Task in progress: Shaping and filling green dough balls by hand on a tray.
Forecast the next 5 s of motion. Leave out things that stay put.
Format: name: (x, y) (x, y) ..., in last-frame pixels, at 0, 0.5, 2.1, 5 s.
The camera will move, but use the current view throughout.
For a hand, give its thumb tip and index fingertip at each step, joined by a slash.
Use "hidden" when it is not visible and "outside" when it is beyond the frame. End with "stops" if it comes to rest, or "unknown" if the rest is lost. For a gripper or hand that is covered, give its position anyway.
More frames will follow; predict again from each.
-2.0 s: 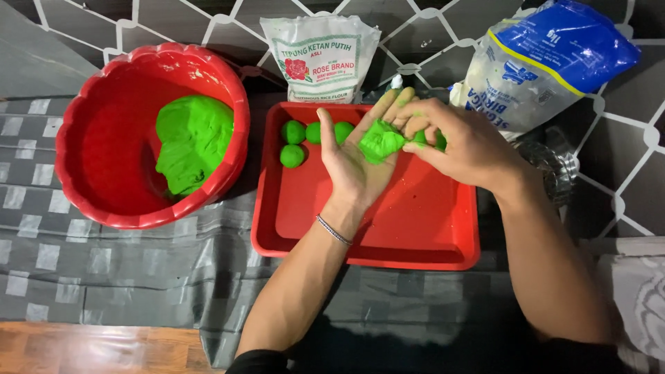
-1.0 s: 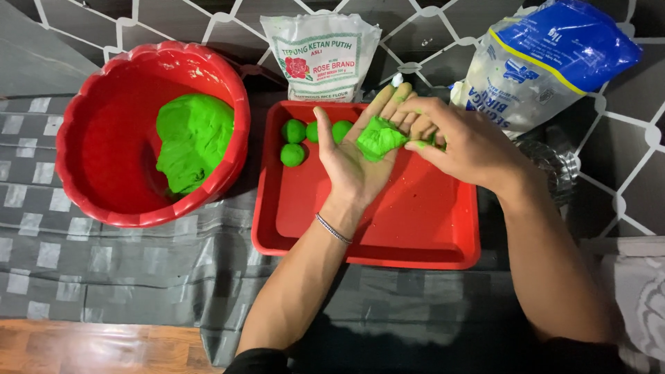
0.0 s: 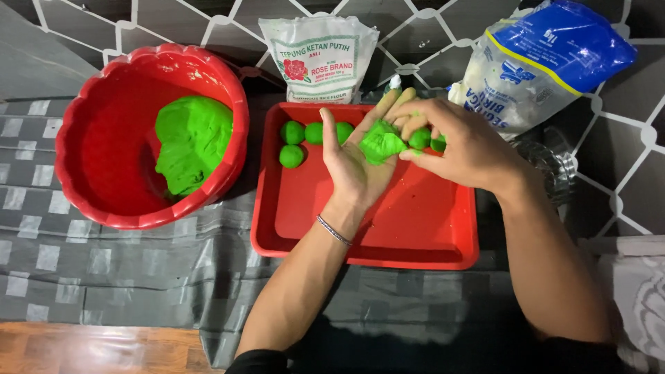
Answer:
piece of green dough: (381, 143) (384, 144) (400, 145) (417, 127)
left hand: (315, 115)/(396, 91) (317, 111)/(401, 94) (375, 101)/(344, 123) (338, 116)/(423, 119)
right hand: (401, 158)/(394, 111) (386, 156)/(390, 109) (386, 144)/(362, 90) (393, 105)/(388, 64)

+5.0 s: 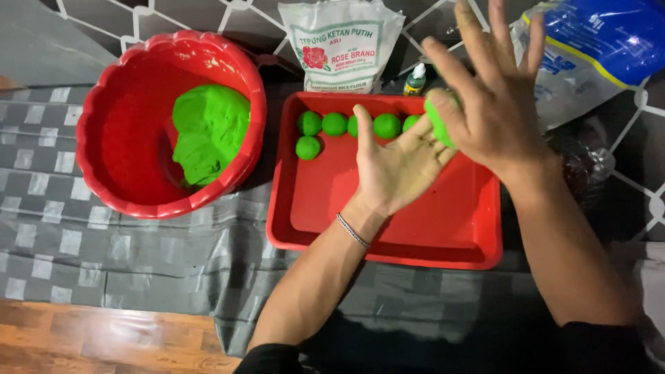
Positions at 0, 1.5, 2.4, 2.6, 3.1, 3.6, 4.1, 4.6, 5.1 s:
piece of green dough: (442, 119) (381, 176) (377, 179) (423, 143) (405, 157) (387, 172) (441, 170) (451, 183) (405, 182)
left hand: (357, 108)/(449, 112) (366, 108)/(391, 114) (347, 111)/(422, 87) (358, 106)/(443, 90) (355, 115)/(427, 97) (379, 123)/(447, 81) (382, 95)/(490, 90) (390, 93)/(508, 105) (367, 92)/(459, 53)
right hand: (415, 96)/(412, 51) (357, 247)/(320, 208) (349, 248)/(318, 209) (406, 129)/(401, 75) (367, 198)/(347, 141) (351, 222)/(343, 156) (421, 147)/(442, 44) (432, 187)/(428, 107) (353, 229)/(333, 193)

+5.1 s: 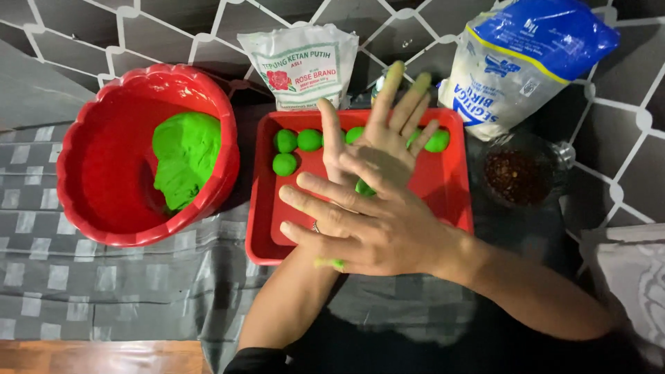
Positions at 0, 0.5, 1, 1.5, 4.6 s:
piece of green dough: (366, 188) (388, 174) (410, 160) hidden (404, 146)
left hand: (324, 107)/(406, 66) (343, 99)/(419, 80) (337, 105)/(431, 86) (328, 106)/(431, 77) (338, 105)/(422, 112)
right hand: (320, 236)/(296, 204) (338, 220)/(311, 160) (373, 143)/(359, 81) (378, 163)/(348, 109) (402, 184)/(387, 84)

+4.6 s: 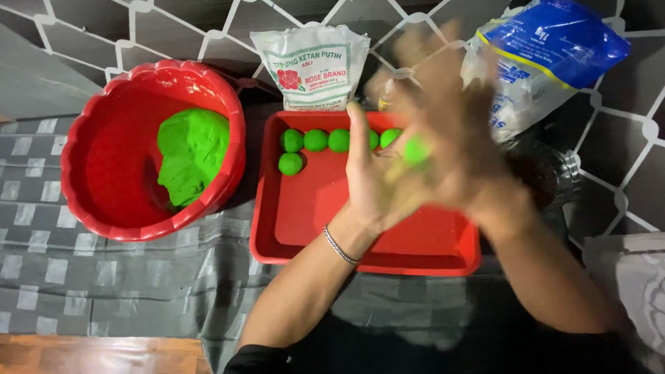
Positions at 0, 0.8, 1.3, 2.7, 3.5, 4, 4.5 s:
piece of green dough: (417, 152) (381, 188) (391, 165) (418, 127) (418, 103) (389, 100) (356, 139)
left hand: (351, 109)/(436, 119) (334, 105)/(413, 73) (345, 99)/(425, 77) (402, 111)/(416, 95) (399, 108)/(401, 93) (374, 98)/(365, 74) (342, 141)/(339, 121)
right hand: (414, 189)/(402, 90) (381, 255)/(323, 181) (369, 223)/(352, 139) (426, 137)/(423, 102) (445, 124)/(424, 76) (392, 131)/(397, 79) (364, 152)/(357, 124)

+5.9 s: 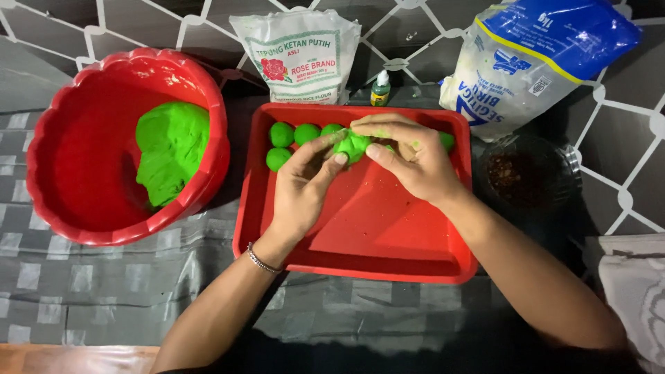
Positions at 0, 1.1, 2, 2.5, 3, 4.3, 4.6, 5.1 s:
piece of green dough: (351, 146) (355, 162) (364, 172) (361, 176) (358, 166) (359, 161) (347, 161) (348, 162)
left hand: (343, 158)/(334, 127) (351, 160)/(357, 143) (349, 171)/(368, 154) (350, 169)/(364, 155) (338, 162)/(354, 141) (346, 158)/(356, 143) (346, 163)/(347, 141) (338, 157)/(339, 135)
right hand: (366, 147)/(355, 124) (356, 154)/(345, 140) (365, 159)/(369, 105) (360, 176)/(360, 124) (362, 160)/(362, 111) (360, 156)/(366, 111) (360, 152)/(364, 127) (359, 154)/(371, 117)

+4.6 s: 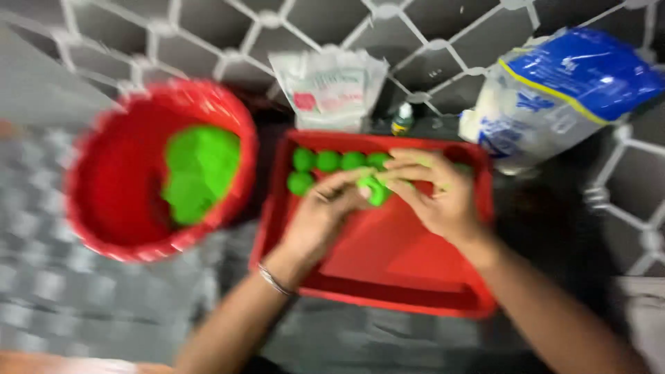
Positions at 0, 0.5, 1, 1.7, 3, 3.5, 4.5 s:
left hand: (373, 192)/(373, 170) (366, 186)/(367, 164) (371, 187)/(374, 158) (376, 191)/(372, 167) (369, 184)/(387, 171) (371, 188)/(382, 169) (365, 177)/(380, 164)
right hand: (389, 182)/(394, 158) (387, 183)/(401, 149) (394, 175)/(408, 136) (387, 181)/(400, 150) (384, 188)/(393, 163) (379, 193)/(390, 169) (375, 194)/(383, 165)

